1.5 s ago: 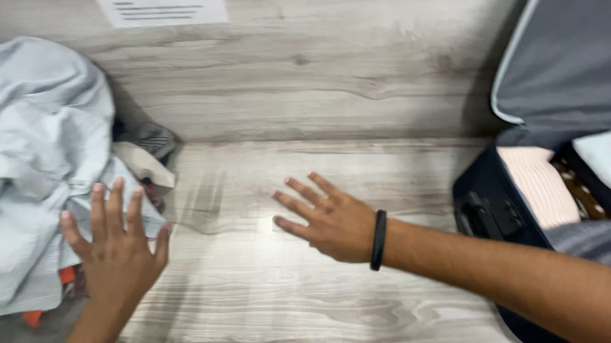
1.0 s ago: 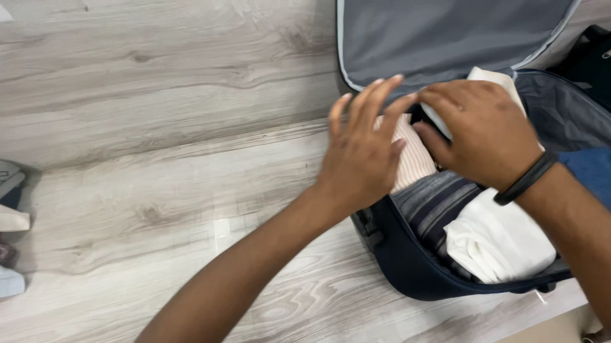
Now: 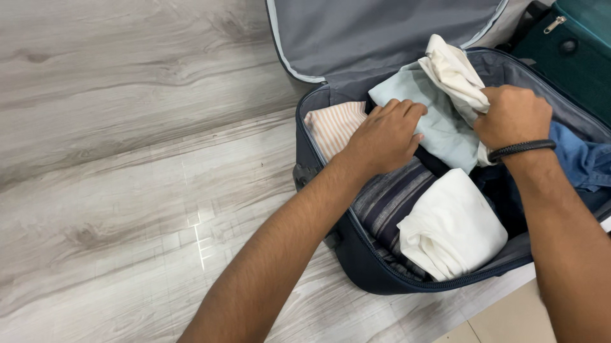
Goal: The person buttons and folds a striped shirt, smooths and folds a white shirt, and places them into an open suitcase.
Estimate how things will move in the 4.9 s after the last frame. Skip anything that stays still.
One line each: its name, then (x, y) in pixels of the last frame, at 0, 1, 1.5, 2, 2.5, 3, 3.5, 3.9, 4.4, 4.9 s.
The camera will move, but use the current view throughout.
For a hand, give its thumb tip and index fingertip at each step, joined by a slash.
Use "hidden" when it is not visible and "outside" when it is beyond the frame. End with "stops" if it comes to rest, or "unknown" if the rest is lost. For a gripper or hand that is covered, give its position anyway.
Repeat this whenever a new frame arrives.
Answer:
off-white button-up shirt: (463, 91) (385, 100) (199, 202) (169, 271) (171, 280) (179, 276) (176, 268) (175, 265) (175, 263) (170, 265)
left hand: (419, 135)/(421, 110) (410, 121)/(414, 116) (201, 152)/(240, 143) (81, 250)/(74, 235) (187, 266)/(169, 230) (186, 249)/(183, 238) (183, 236)/(187, 234) (182, 242)/(186, 239) (181, 242)/(180, 237) (179, 247)/(177, 240)
right hand: (476, 111)/(479, 102) (425, 117)/(407, 92) (256, 265)/(195, 240) (199, 321)/(189, 320) (209, 261)/(205, 239) (198, 237)/(195, 232) (184, 245)/(188, 237) (185, 245)/(191, 242) (194, 237)/(196, 239) (192, 236)/(192, 236)

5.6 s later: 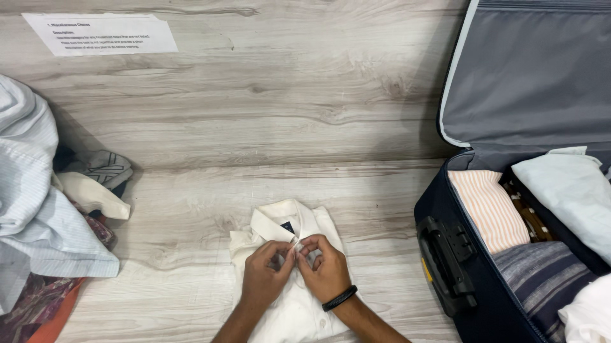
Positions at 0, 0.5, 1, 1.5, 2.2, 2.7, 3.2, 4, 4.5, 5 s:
off-white button-up shirt: (291, 271) (287, 271) (281, 260) (283, 260) (283, 262) (280, 262) (283, 260) (280, 261) (278, 261) (284, 257)
left hand: (294, 252)/(291, 247) (287, 248)/(288, 241) (288, 259)/(281, 259) (290, 266)/(287, 264) (290, 268)/(286, 263) (286, 264)/(286, 261) (291, 267)/(290, 266) (290, 270)/(287, 267) (297, 273)/(295, 269) (275, 254)/(260, 230)
right hand: (298, 256)/(303, 240) (307, 254)/(312, 237) (299, 263)/(297, 258) (296, 268)/(297, 259) (292, 268)/(298, 263) (290, 268)/(298, 265) (291, 266)/(300, 265) (294, 266)/(296, 266) (303, 279)/(298, 230) (315, 254)/(321, 250)

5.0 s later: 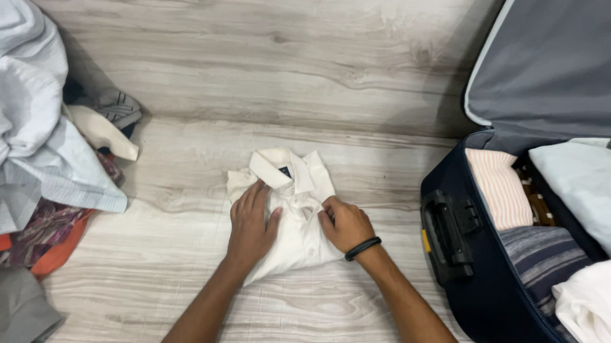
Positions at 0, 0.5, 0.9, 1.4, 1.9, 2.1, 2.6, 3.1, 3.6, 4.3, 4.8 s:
off-white button-up shirt: (288, 214) (282, 203) (282, 198) (282, 197) (282, 195) (282, 194) (280, 193) (278, 193) (277, 195) (288, 197) (317, 261)
left hand: (280, 210)/(267, 185) (297, 258)/(301, 217) (293, 241)/(288, 221) (294, 237)/(297, 224) (296, 230)/(295, 228) (297, 230)/(295, 227) (298, 229)/(298, 222) (297, 232)/(296, 225) (294, 232)/(292, 226) (284, 225)/(285, 203) (295, 188)/(291, 166)
right hand: (319, 214)/(325, 211) (327, 263)/(313, 229) (321, 240)/(319, 228) (303, 236)/(309, 228) (301, 233)/(308, 231) (303, 231)/(308, 230) (302, 226)/(307, 225) (302, 229)/(305, 228) (297, 232)/(297, 230) (318, 215)/(313, 205) (337, 179)/(336, 164)

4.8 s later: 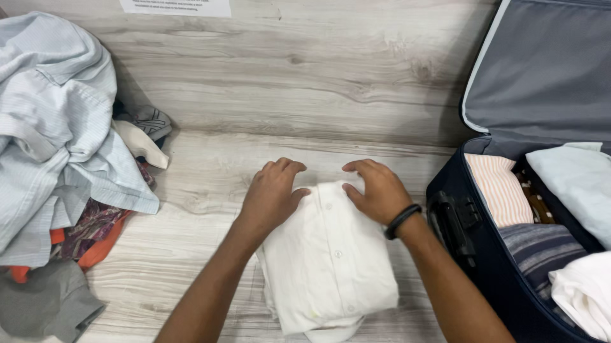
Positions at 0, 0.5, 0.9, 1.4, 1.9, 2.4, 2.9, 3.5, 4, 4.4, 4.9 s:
off-white button-up shirt: (329, 255) (326, 260) (329, 259) (328, 259) (329, 258) (326, 265) (318, 250) (310, 238) stops
left hand: (311, 190)/(307, 171) (325, 212)/(319, 212) (327, 217)/(324, 213) (327, 219)/(325, 215) (327, 218)/(325, 213) (329, 230)/(325, 237) (324, 232)/(324, 232) (318, 228)/(315, 224) stops
right hand: (347, 183)/(347, 170) (330, 215)/(331, 210) (330, 218)/(335, 218) (330, 220)/(333, 221) (329, 222)/(329, 217) (350, 240)/(351, 237) (328, 236)/(332, 235) (320, 227)/(324, 228) (320, 228)/(324, 229) (319, 229)/(325, 231) (339, 254)/(331, 223)

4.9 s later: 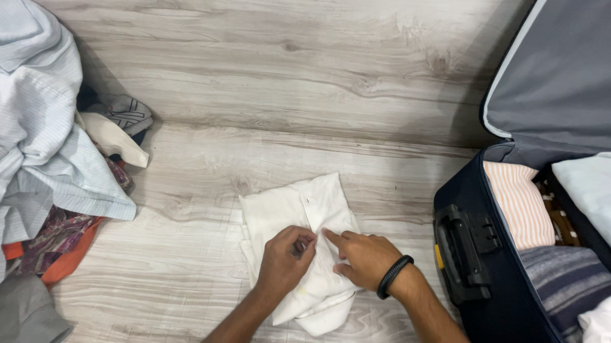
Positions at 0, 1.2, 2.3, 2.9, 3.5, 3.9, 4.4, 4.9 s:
off-white button-up shirt: (303, 250) (288, 225) (292, 225) (289, 224) (285, 227) (291, 244) (321, 318) (324, 270)
left hand: (312, 242)/(311, 236) (308, 244)/(306, 235) (312, 245)/(310, 238) (309, 247)/(305, 241) (315, 254)/(306, 230) (297, 276)/(304, 250) (316, 302)/(313, 276) (316, 211)/(318, 198)
right hand: (336, 270)/(328, 233) (314, 248)/(320, 242) (315, 245)/(324, 245) (313, 248)/(314, 245) (331, 246)/(316, 225) (326, 261)/(318, 252) (353, 280)/(347, 252) (325, 223)/(320, 211)

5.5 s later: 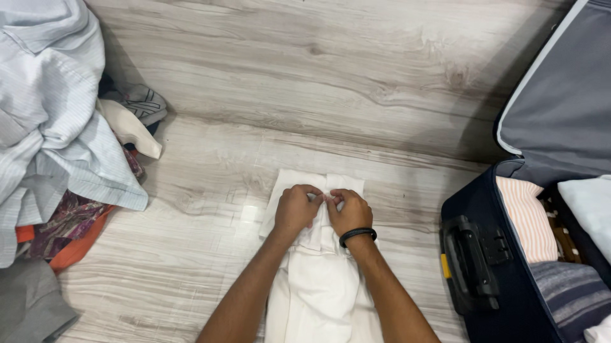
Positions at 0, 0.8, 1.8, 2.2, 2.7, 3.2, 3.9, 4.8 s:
off-white button-up shirt: (317, 259) (320, 250) (318, 257) (329, 271) (332, 281) (330, 270) (334, 237) (327, 260)
left hand: (323, 196)/(321, 196) (323, 194)/(321, 193) (321, 188)/(322, 189) (319, 194)/(320, 194) (317, 252)/(319, 224) (305, 243)/(306, 233) (320, 174)/(318, 151) (295, 250)/(293, 240)
right hand: (326, 197)/(333, 194) (327, 199)/(332, 196) (342, 192)/(341, 174) (327, 258)/(326, 202) (353, 232)/(345, 219) (347, 245)/(342, 228) (385, 110)/(417, 70) (331, 280)/(331, 219)

